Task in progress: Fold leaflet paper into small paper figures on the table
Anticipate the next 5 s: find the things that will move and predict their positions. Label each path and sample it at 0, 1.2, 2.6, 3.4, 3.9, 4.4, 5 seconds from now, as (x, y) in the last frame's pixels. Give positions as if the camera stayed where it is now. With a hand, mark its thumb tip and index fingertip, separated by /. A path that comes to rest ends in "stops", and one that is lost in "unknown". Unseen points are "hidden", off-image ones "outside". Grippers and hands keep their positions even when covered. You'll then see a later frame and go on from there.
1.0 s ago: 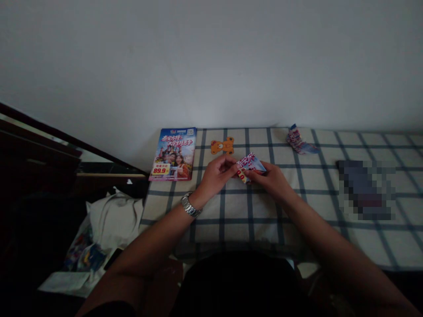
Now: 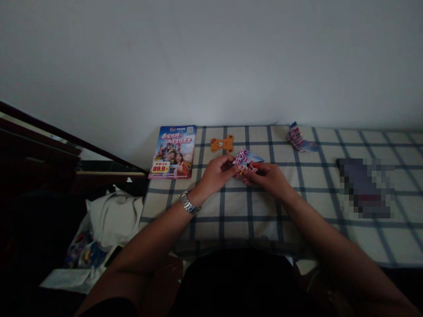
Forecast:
right hand: (244, 173)/(244, 176) (242, 175)/(242, 178) (247, 171)/(247, 173) (249, 169)/(249, 170) (249, 169)/(249, 170) (249, 171)/(253, 175) (250, 168)/(252, 172)

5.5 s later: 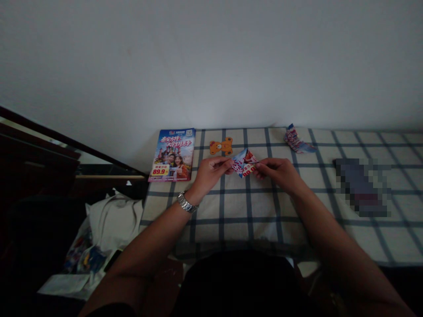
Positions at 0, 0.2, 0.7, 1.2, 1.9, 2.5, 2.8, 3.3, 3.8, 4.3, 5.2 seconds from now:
left hand: (235, 161)/(235, 166) (234, 160)/(235, 166) (235, 165)/(236, 162) (237, 178)/(242, 170) (239, 182)/(242, 174) (238, 173)/(239, 170) (238, 171)/(238, 167) (239, 169)/(239, 166) (239, 169)/(239, 166) (240, 170)/(240, 167) (242, 169)/(244, 166)
right hand: (256, 166)/(253, 171) (256, 165)/(254, 171) (256, 167)/(254, 163) (252, 173)/(247, 169) (249, 179)/(245, 177) (250, 170)/(248, 170) (249, 167)/(248, 166) (248, 166)/(246, 165) (245, 169)/(241, 159) (246, 171)/(243, 161) (247, 170)/(248, 166)

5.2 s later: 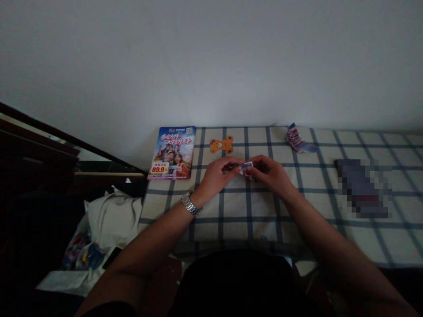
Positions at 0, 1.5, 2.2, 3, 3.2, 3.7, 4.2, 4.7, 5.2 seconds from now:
right hand: (247, 169)/(248, 165) (249, 166)/(250, 167) (254, 162)/(254, 165) (253, 162)/(254, 164) (252, 164)/(253, 165) (248, 169)/(247, 168) (249, 168)/(248, 165) (246, 172)/(246, 168) (251, 165)/(249, 166)

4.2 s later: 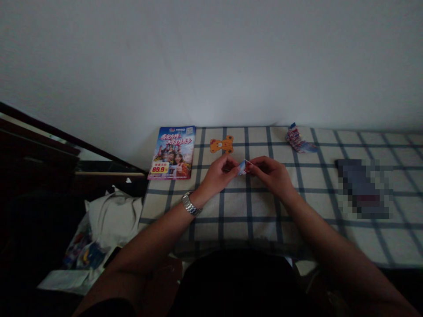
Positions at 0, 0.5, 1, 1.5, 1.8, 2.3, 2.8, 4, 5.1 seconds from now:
colorful folded leaflet paper: (244, 166) (242, 174) (242, 170) (242, 174) (242, 174) (243, 173) (243, 175) (244, 175) (240, 177)
right hand: (249, 168)/(248, 165) (247, 172)/(246, 168) (252, 165)/(250, 166) (250, 168)/(248, 169) (252, 166)/(248, 166) (255, 163)/(249, 168) (250, 166)/(248, 173) (244, 173)/(246, 178) (242, 176)/(244, 184)

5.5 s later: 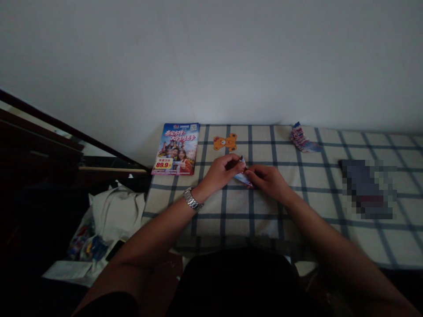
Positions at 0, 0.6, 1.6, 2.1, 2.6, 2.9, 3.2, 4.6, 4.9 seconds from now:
colorful folded leaflet paper: (243, 174) (241, 169) (239, 167) (241, 165) (244, 168) (245, 168) (245, 167) (245, 168) (248, 161)
left hand: (248, 165)/(243, 168) (246, 164)/(241, 169) (244, 164)/(242, 165) (239, 156)/(239, 156) (245, 163)/(243, 165) (242, 161)/(240, 160) (243, 162)/(239, 161) (243, 162)/(240, 163) (247, 167)/(245, 164)
right hand: (245, 173)/(249, 183) (247, 173)/(247, 184) (249, 171)/(252, 183) (252, 169)/(255, 179) (249, 169)/(248, 171) (251, 169)/(250, 170) (251, 169)/(250, 171) (248, 169)/(248, 174) (253, 163)/(254, 168)

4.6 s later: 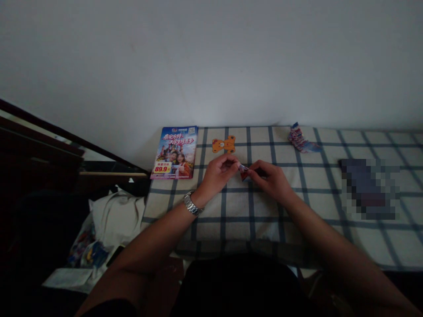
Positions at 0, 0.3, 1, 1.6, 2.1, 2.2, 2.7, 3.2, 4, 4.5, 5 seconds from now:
left hand: (242, 164)/(239, 166) (246, 169)/(244, 167) (247, 171)/(247, 163) (247, 169)/(243, 160) (244, 168)/(242, 160) (243, 167)/(241, 159) (242, 167)/(244, 162) (243, 170)/(249, 163) (242, 164)/(242, 162) (240, 162)/(238, 161) (242, 164)/(241, 163)
right hand: (248, 172)/(247, 176) (251, 166)/(253, 170) (250, 168)/(250, 166) (246, 172)/(246, 167) (247, 171)/(246, 167) (249, 169)/(247, 166) (253, 165)/(248, 164) (253, 165)/(250, 163) (246, 175)/(246, 168) stops

